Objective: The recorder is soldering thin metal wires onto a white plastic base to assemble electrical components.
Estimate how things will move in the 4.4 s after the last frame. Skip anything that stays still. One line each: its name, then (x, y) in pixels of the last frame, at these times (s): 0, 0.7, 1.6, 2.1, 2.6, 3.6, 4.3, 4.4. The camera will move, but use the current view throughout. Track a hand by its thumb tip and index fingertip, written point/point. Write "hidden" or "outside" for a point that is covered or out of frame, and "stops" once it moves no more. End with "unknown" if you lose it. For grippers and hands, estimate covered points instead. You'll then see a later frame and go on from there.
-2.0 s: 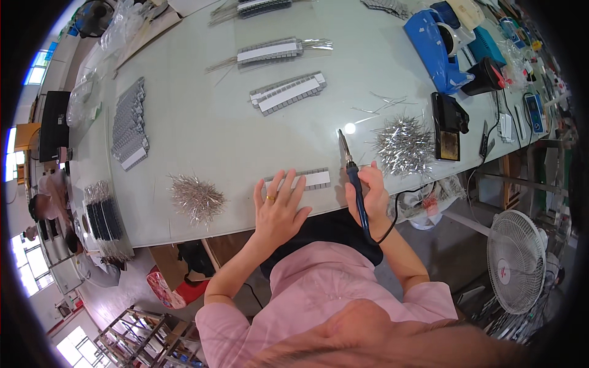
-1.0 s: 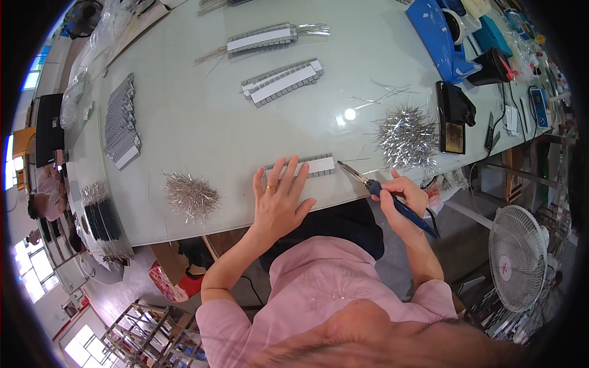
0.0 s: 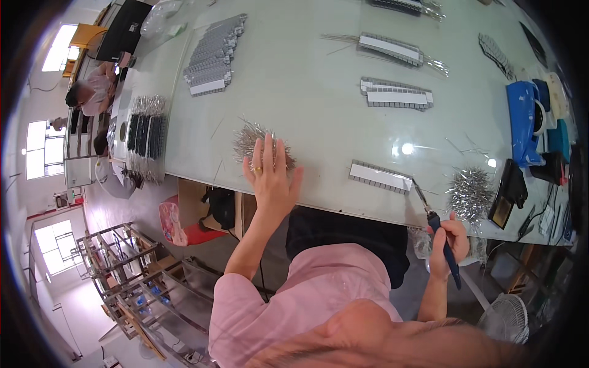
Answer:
blue soldering iron: (436, 226) (411, 217) (379, 205) (381, 203) (392, 196) (434, 210) (462, 203) (459, 201)
white and gray strip base: (380, 177) (380, 177) (380, 177) (380, 177) (380, 177) (374, 198) (394, 150) (393, 78)
left hand: (298, 167)/(280, 142) (338, 194)/(329, 162) (344, 201)/(341, 168) (342, 202)/(340, 170) (356, 228)/(359, 218) (368, 218)/(380, 199) (377, 152)/(399, 143) (384, 84)/(399, 75)
right hand: (438, 229)/(442, 225) (414, 219)/(418, 214) (378, 209)/(383, 203) (380, 204)/(385, 201) (393, 196)/(398, 193) (434, 212)/(440, 207) (459, 208)/(471, 201) (456, 206)/(467, 200)

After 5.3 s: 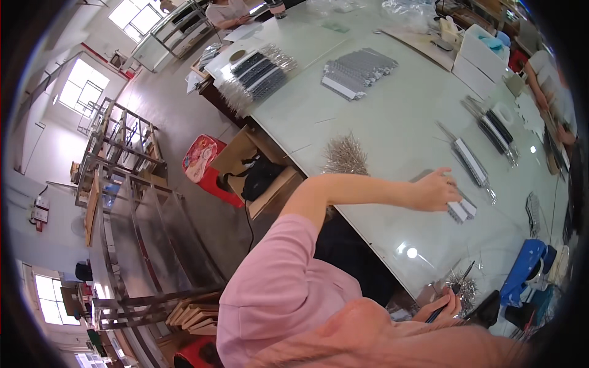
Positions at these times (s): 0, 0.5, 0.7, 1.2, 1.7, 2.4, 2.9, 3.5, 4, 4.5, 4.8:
blue soldering iron: (449, 296) (434, 287) (440, 274) (438, 286) (433, 282) (416, 303) (420, 301) (427, 312) (420, 307) (417, 300) (422, 301)
white and gray strip base: (444, 197) (412, 237) (410, 232) (405, 230) (406, 238) stops
left hand: (443, 209)/(456, 198) (395, 259)/(413, 239) (396, 260)/(413, 237) (388, 255)/(407, 236) stops
right hand: (449, 295)/(451, 291) (428, 285)/(432, 285) (434, 274)/(439, 272) (433, 277)/(443, 275) (426, 277)/(435, 280) (413, 302)/(420, 304) (417, 302)/(423, 303) (424, 314)/(430, 315) (420, 309)/(425, 311) (418, 301)/(420, 304) (425, 301)/(426, 303)

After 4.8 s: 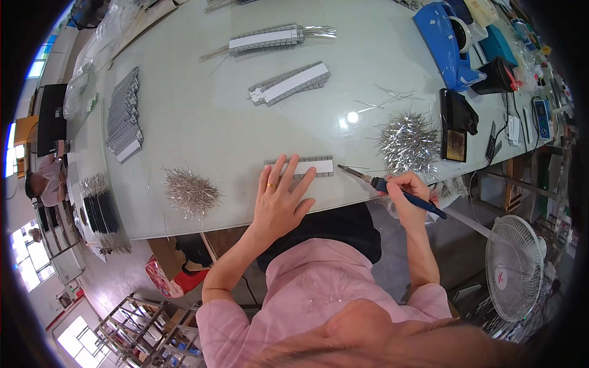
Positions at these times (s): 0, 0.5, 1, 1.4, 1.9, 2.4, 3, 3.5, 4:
blue soldering iron: (386, 187) (369, 191) (369, 188) (368, 186) (336, 192) (314, 189) (307, 189) stops
left hand: (309, 199)/(314, 171) (303, 200)/(306, 170) (281, 192)/(257, 169) (267, 200)/(249, 177) (276, 195)/(260, 170) stops
right hand: (387, 184)/(391, 184) (370, 192)/(375, 190) (400, 177)/(402, 174) (372, 185)/(375, 183) (337, 192)/(342, 188) (315, 188)/(319, 187) (309, 189)/(312, 188) stops

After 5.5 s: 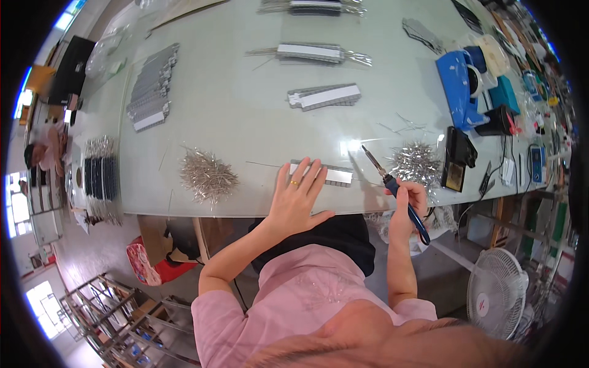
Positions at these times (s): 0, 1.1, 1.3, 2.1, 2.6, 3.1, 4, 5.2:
blue soldering iron: (396, 190) (349, 213) (337, 211) (339, 208) (332, 209) (379, 198) (420, 195) (371, 150)
white and gray strip base: (320, 173) (328, 186) (328, 186) (328, 186) (328, 186) (328, 186) (310, 134) (316, 53)
thin metal wire: (268, 165) (277, 176) (278, 177) (280, 182) (279, 183) (275, 182) hidden hidden
left hand: (329, 213)/(324, 172) (292, 209)/(286, 178) (294, 209)/(287, 178) (295, 210)/(289, 182) (295, 210)/(289, 181) (315, 225)/(315, 201) (310, 138)/(322, 127) (365, 144)/(379, 154)
right hand: (402, 187)/(402, 184) (350, 212)/(355, 209) (337, 212)/(343, 208) (338, 209)/(344, 205) (332, 210)/(337, 207) (382, 201)/(388, 191) (425, 195)/(427, 190) (458, 210)/(456, 212)

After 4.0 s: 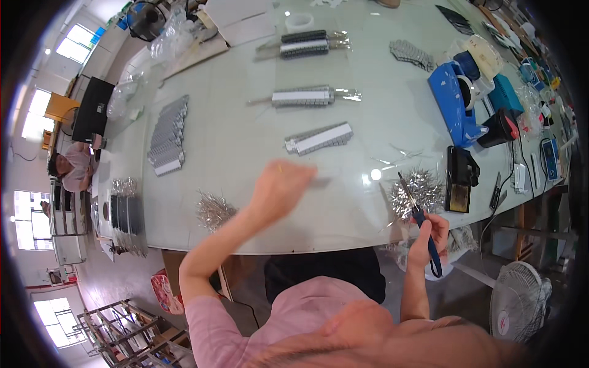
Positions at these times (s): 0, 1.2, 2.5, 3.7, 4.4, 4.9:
blue soldering iron: (421, 222) (359, 186) (408, 287) (404, 290) (403, 289) (402, 286)
white and gray strip base: (302, 178) (300, 95) stops
black-handled utility knife: (496, 192) (496, 192) (439, 309) (428, 310) stops
left hand: (303, 181)/(313, 170) (352, 182)/(369, 189) (408, 283)/(406, 288) (402, 292)/(408, 287) (398, 292)/(405, 287) (396, 285)/(405, 284)
right hand: (426, 220)/(428, 215) (464, 229)/(464, 231) (439, 305)/(439, 308) (426, 307)/(426, 309) stops

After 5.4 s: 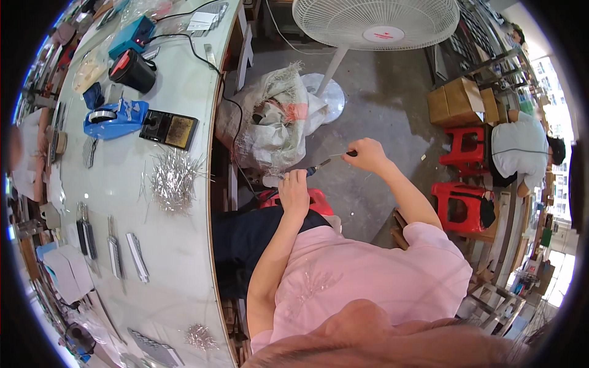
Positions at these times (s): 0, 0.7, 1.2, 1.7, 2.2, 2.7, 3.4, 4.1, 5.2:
blue soldering iron: (306, 174) (306, 184) (307, 184) (309, 186) (304, 184) (299, 177) (213, 193) (195, 232) (164, 263)
black-handled utility knife: (350, 154) (358, 151) (358, 153) (360, 150) (353, 151) (340, 124) (220, 69) (259, 69) (69, 260)
left hand: (302, 182)/(304, 173) (309, 186)/(304, 178) (305, 186)/(304, 178) (305, 186)/(305, 180) (304, 187)/(301, 179) (298, 181)/(296, 173) (211, 200)/(215, 182) (194, 237)/(193, 220) (165, 270)/(160, 255)
right hand: (344, 156)/(352, 155) (348, 153)/(359, 153) (347, 155)/(359, 155) (351, 153)/(362, 153) (346, 156)/(357, 152) (333, 125)/(344, 125) (217, 71)/(228, 65) (256, 69)/(265, 64) (74, 312)/(94, 310)

